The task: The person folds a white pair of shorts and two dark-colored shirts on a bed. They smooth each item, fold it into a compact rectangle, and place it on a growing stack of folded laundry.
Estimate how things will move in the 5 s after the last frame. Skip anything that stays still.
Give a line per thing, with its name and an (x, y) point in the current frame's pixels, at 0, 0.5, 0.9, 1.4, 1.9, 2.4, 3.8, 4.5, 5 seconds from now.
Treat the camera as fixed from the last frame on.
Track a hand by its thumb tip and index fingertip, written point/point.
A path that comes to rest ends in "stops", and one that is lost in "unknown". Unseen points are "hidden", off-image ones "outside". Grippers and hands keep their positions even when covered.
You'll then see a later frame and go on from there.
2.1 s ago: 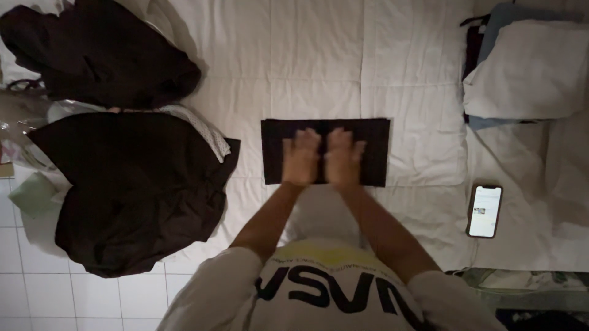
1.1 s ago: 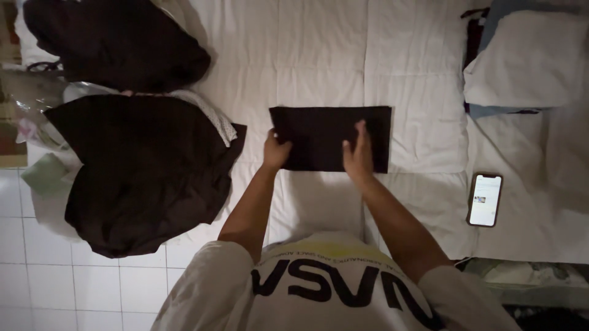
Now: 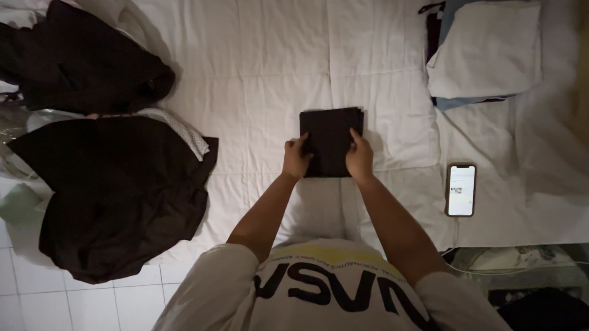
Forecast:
folded dark shirt: (331, 143) (330, 141) (330, 141) (330, 141) (334, 142) (350, 162) (483, 54) (493, 41) (496, 44)
left hand: (311, 156)/(307, 135) (327, 146)/(325, 126) (325, 137)/(307, 113) (321, 156)/(318, 132) (328, 145)/(317, 139) (336, 166)/(342, 151) (470, 42)/(448, 34) (470, 45)/(489, 12) (470, 51)/(472, 27)
right hand: (352, 147)/(352, 129) (330, 140)/(329, 121) (340, 134)/(350, 110) (337, 152)/(350, 128) (346, 153)/(363, 136) (381, 155)/(370, 152) (520, 42)/(512, 45) (513, 44)/(530, 18) (471, 50)/(487, 25)

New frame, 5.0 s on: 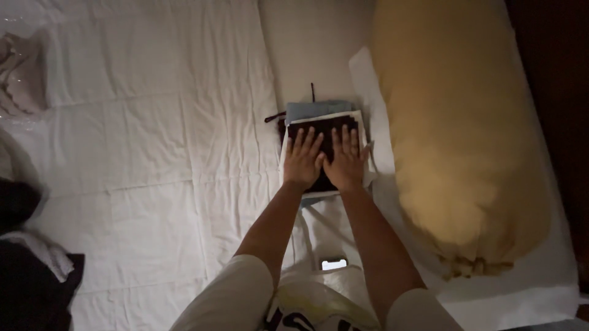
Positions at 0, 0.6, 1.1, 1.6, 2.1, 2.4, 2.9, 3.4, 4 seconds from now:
left hand: (323, 154)/(321, 133) (309, 158)/(295, 134) (202, 224)/(210, 217) outside outside outside outside outside outside
right hand: (324, 154)/(335, 130) (341, 158)/(364, 137) (343, 193)/(333, 198) (212, 302)/(213, 322) outside outside outside outside outside

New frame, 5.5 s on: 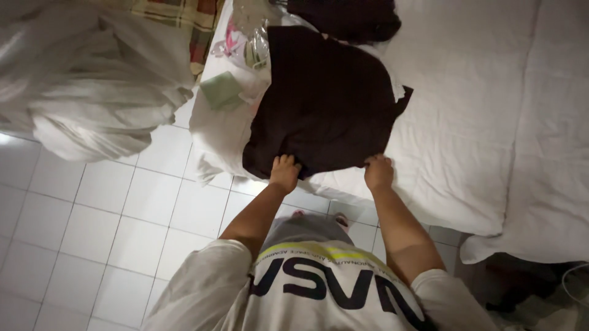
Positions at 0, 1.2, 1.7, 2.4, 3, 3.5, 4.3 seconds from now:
dark brown short-sleeved T-shirt: (322, 106) (317, 137) (282, 248) outside outside outside outside
left hand: (295, 175)/(297, 168) (257, 134)/(258, 119) (244, 305)/(219, 312) outside outside outside outside
right hand: (367, 167)/(365, 162) (403, 115)/(393, 100) (312, 175)/(302, 177) outside outside outside outside

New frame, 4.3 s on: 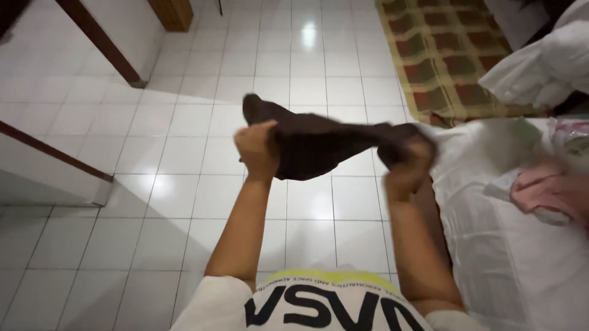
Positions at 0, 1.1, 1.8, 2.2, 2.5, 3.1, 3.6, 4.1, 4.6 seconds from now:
dark brown short-sleeved T-shirt: (318, 144) (342, 165) (457, 224) (525, 275) outside outside outside outside outside
left hand: (273, 127)/(277, 128) (289, 126)/(285, 133) (417, 142)/(415, 147) (503, 177)/(495, 177) outside outside outside outside outside
right hand: (407, 141)/(397, 142) (434, 154)/(433, 162) (572, 262)/(563, 269) outside outside outside outside outside outside

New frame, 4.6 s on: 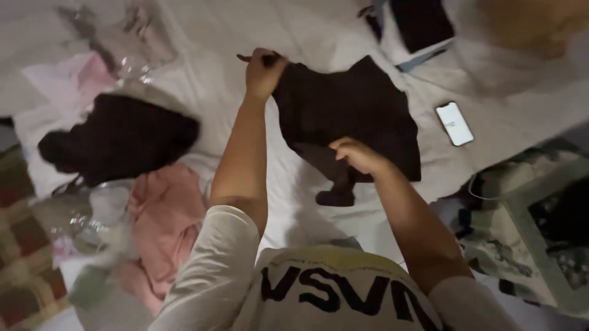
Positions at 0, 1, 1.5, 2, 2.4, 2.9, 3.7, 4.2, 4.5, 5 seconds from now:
dark brown short-sleeved T-shirt: (348, 121) (309, 141) (303, 142) (309, 151) (311, 153) (314, 154) (315, 139) (315, 139) (312, 140) (314, 143)
left hand: (285, 60)/(275, 57) (247, 198)/(232, 212) (274, 214)/(264, 214) (279, 230)/(272, 232) (277, 243)/(262, 245) (301, 246)/(293, 234) (269, 180)/(247, 177) (255, 191)/(255, 209) (250, 202)/(247, 214) (259, 211)/(244, 230)
right hand: (341, 153)/(332, 148) (374, 149)/(385, 137) (377, 165)/(383, 159) (397, 173)/(398, 163) (396, 174)/(402, 157) (402, 166)/(394, 163) (385, 125)/(395, 122) (388, 144)/(402, 140) (397, 148)/(408, 146) (393, 147)/(404, 145)

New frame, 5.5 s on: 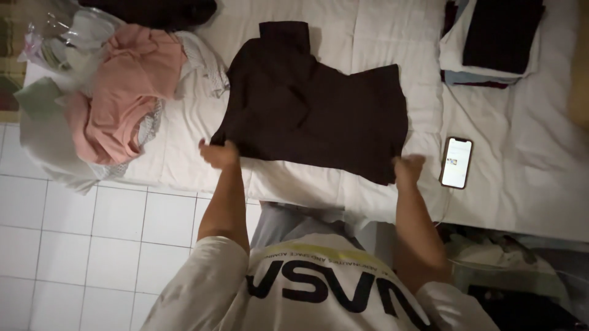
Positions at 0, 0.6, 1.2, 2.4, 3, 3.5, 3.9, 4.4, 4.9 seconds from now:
left hand: (225, 143)/(202, 140) (251, 74)/(238, 66) (259, 53)/(254, 54) (252, 47)/(245, 51) (272, 67)/(274, 52) (278, 60)/(280, 44) (267, 42)/(268, 37) (283, 93)/(275, 68) (312, 136)/(310, 114)
right hand: (396, 154)/(417, 155) (377, 89)/(393, 76) (275, 35)/(288, 16) (393, 83)/(399, 89) (359, 93)/(375, 73) (276, 52)/(278, 39) (305, 44)/(309, 30) (374, 100)/(389, 88) (323, 129)/(328, 110)

